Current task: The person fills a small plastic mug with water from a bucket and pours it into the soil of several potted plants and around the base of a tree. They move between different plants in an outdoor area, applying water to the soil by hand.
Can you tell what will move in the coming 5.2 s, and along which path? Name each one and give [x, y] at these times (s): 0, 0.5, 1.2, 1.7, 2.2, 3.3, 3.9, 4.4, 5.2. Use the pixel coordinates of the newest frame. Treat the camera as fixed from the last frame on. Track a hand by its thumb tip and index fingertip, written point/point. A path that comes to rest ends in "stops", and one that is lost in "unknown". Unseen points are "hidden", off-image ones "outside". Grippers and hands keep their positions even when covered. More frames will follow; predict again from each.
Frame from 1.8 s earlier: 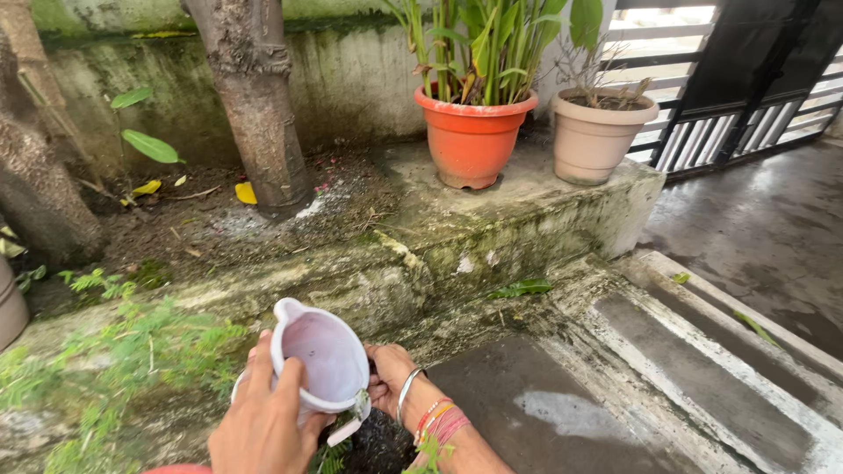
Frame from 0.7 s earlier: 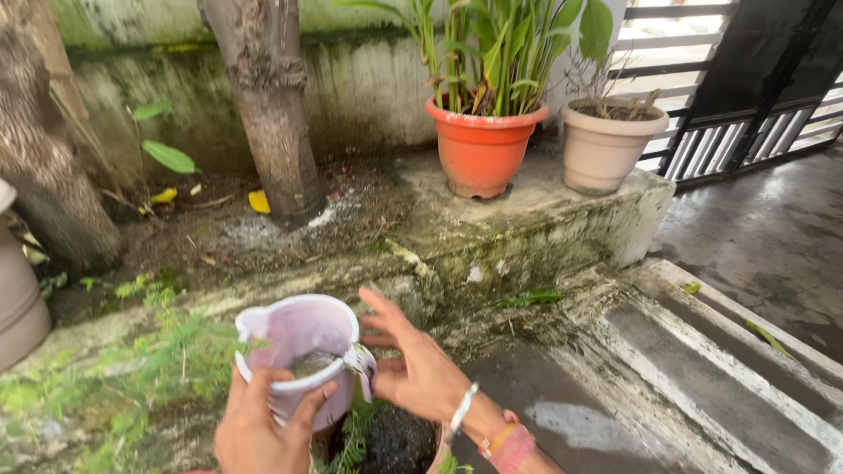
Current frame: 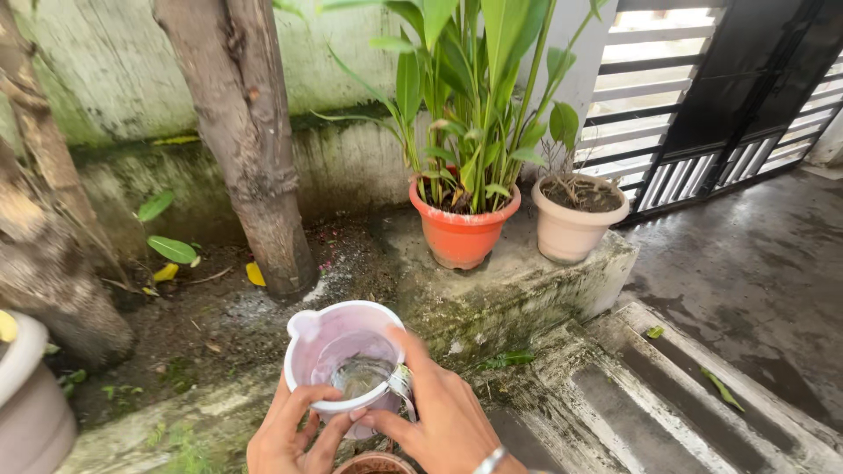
translucent pale pink plastic mug: [348, 362] [350, 325] [505, 171] [720, 174] [722, 163] [662, 169] [643, 155] stops
left hand: [356, 410]/[334, 395] [351, 399]/[331, 373] [504, 232]/[487, 201] [648, 233]/[630, 195] [660, 190]/[649, 185] [595, 206]/[587, 205] [588, 207]/[589, 201] [584, 198]/[581, 196] [588, 193]/[587, 193]
right hand: [361, 416]/[389, 324] [412, 346]/[429, 353] [532, 220]/[550, 198] [735, 209]/[751, 194] [744, 190]/[756, 177] [678, 187]/[691, 181] [666, 173]/[664, 158] stops

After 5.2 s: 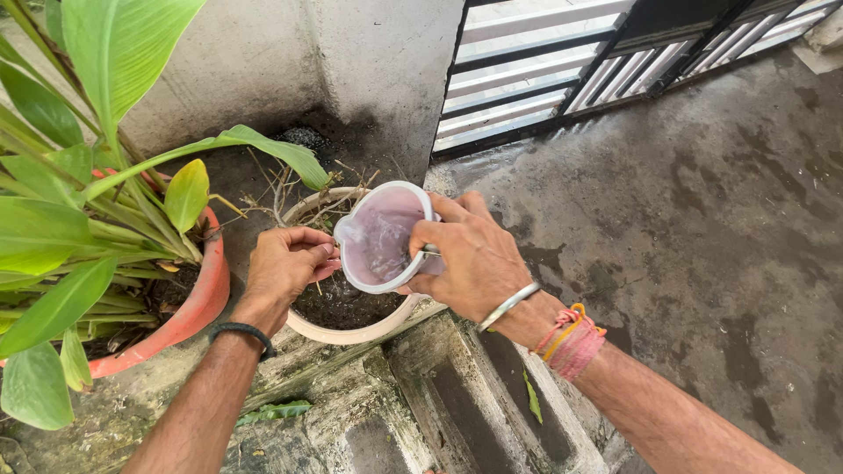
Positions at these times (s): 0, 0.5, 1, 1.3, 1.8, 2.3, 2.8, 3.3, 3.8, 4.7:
translucent pale pink plastic mug: [387, 238] [391, 210] [452, 251] [417, 233] [342, 212] [374, 190] [420, 227] [383, 232] [296, 277] outside
left hand: [328, 248]/[333, 242] [331, 221]/[340, 209] [389, 261]/[397, 237] [365, 235]/[377, 227] [300, 227]/[305, 220] [317, 212]/[315, 198] [369, 233]/[376, 218] [333, 238]/[342, 230] [198, 292]/[211, 284] outside
right hand: [401, 294]/[419, 255] [402, 269]/[422, 237] [472, 303]/[482, 269] [437, 285]/[449, 250] [361, 261]/[369, 222] [382, 243]/[403, 203] [437, 281]/[449, 244] [409, 283]/[416, 246] [317, 325]/[336, 279] outside/[47, 429]

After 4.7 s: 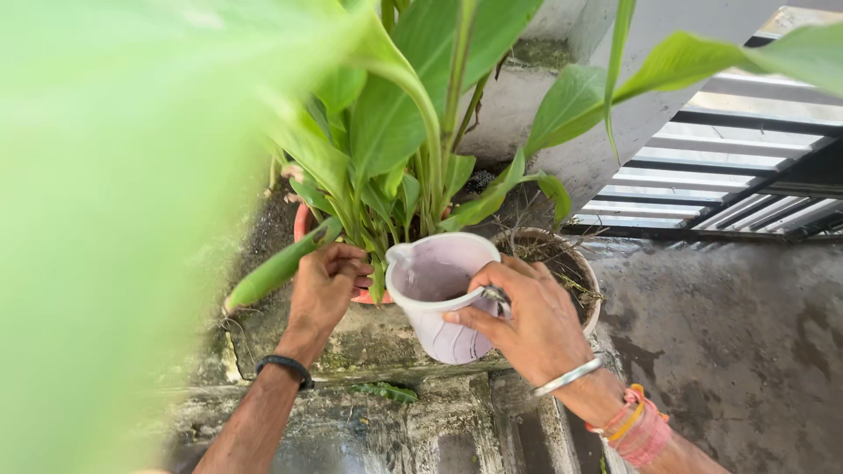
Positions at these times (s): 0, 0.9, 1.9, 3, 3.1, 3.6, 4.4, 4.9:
translucent pale pink plastic mug: [445, 292] [434, 276] [433, 278] [439, 277] [430, 267] [403, 297] [353, 303] [282, 312]
left hand: [350, 264]/[361, 257] [393, 255]/[388, 245] [389, 231]/[382, 235] [412, 261]/[414, 259] [389, 260]/[395, 255] [375, 271]/[391, 269] [334, 292]/[344, 280] [253, 307]/[264, 273]
right hand: [450, 322]/[476, 296] [434, 283]/[444, 267] [434, 298]/[448, 279] [432, 299]/[442, 279] [427, 292]/[437, 272] [411, 317]/[417, 294] [353, 334]/[366, 311] [283, 382]/[313, 336]

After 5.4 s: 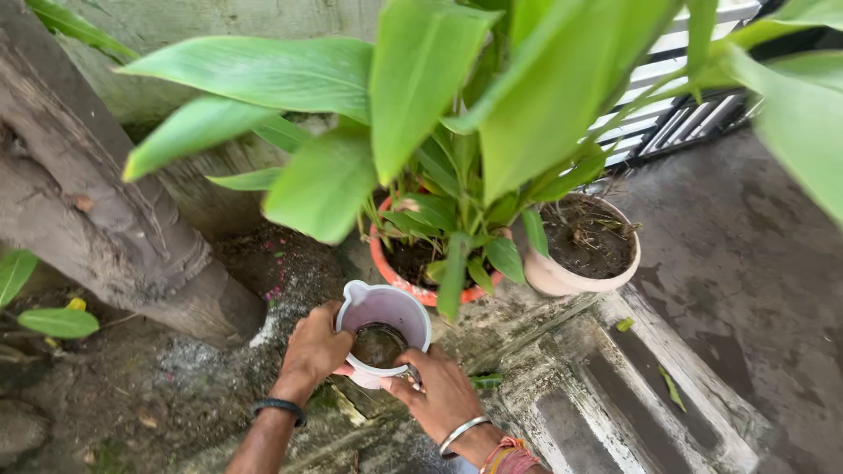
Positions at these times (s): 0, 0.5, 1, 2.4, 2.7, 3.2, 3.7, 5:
translucent pale pink plastic mug: [382, 334] [385, 305] [409, 281] [411, 254] [405, 266] [408, 276] [411, 268] [410, 283]
left hand: [342, 334]/[346, 307] [360, 272]/[359, 270] [390, 268]/[384, 244] [395, 258]/[386, 231] [399, 254]/[388, 226] [401, 264]/[392, 244] [401, 270]/[394, 245] [398, 279]/[392, 272]
right hand: [383, 384]/[400, 365] [387, 305]/[400, 303] [416, 285]/[423, 287] [410, 260]/[421, 258] [420, 256]/[425, 258] [418, 272]/[427, 272] [416, 272]/[427, 275] [423, 279]/[432, 286]

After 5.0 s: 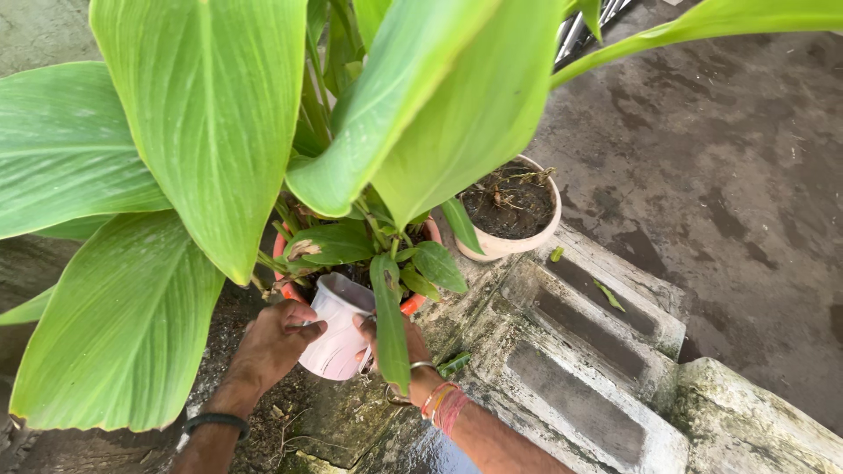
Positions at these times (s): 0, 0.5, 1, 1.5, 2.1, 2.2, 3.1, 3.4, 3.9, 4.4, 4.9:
translucent pale pink plastic mug: [339, 328] [334, 339] [319, 300] [317, 339] [318, 307] [323, 324] [335, 344] [340, 328] [320, 360] [312, 309] [312, 319]
left hand: [323, 328]/[313, 319] [316, 350]/[307, 347] [314, 330]/[302, 314] [299, 336]/[292, 338] [310, 331]/[297, 332] [310, 333]/[295, 332] [310, 337]/[304, 338] [326, 334]/[318, 331] [295, 349]/[291, 348] [297, 334]/[283, 317] [285, 333]/[277, 320]
right hand: [353, 321]/[366, 320] [344, 351]/[358, 341] [328, 289]/[346, 274] [329, 313]/[341, 310] [327, 313]/[345, 303] [337, 320]/[351, 316] [356, 335]/[361, 337] [364, 319]/[372, 315] [332, 331]/[345, 330] [322, 289]/[339, 284] [343, 300]/[350, 311]

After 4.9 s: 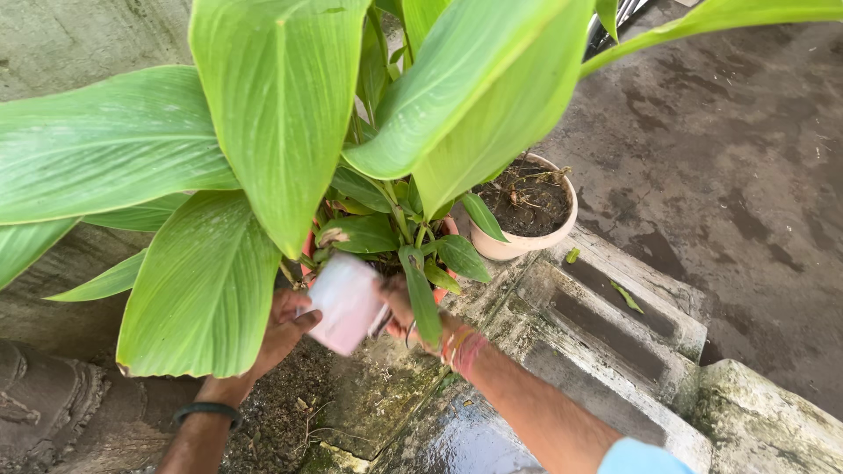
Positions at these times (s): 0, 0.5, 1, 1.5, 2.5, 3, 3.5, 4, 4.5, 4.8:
translucent pale pink plastic mug: [342, 304] [348, 245] [317, 271] [258, 348] hidden hidden hidden hidden hidden hidden
left hand: [319, 316]/[310, 303] [339, 289]/[305, 226] [302, 324]/[288, 313] [247, 410]/[154, 344] unknown
right hand: [372, 286]/[378, 298] [399, 247]/[380, 259] [359, 259]/[356, 266] [276, 366]/[299, 329] unknown

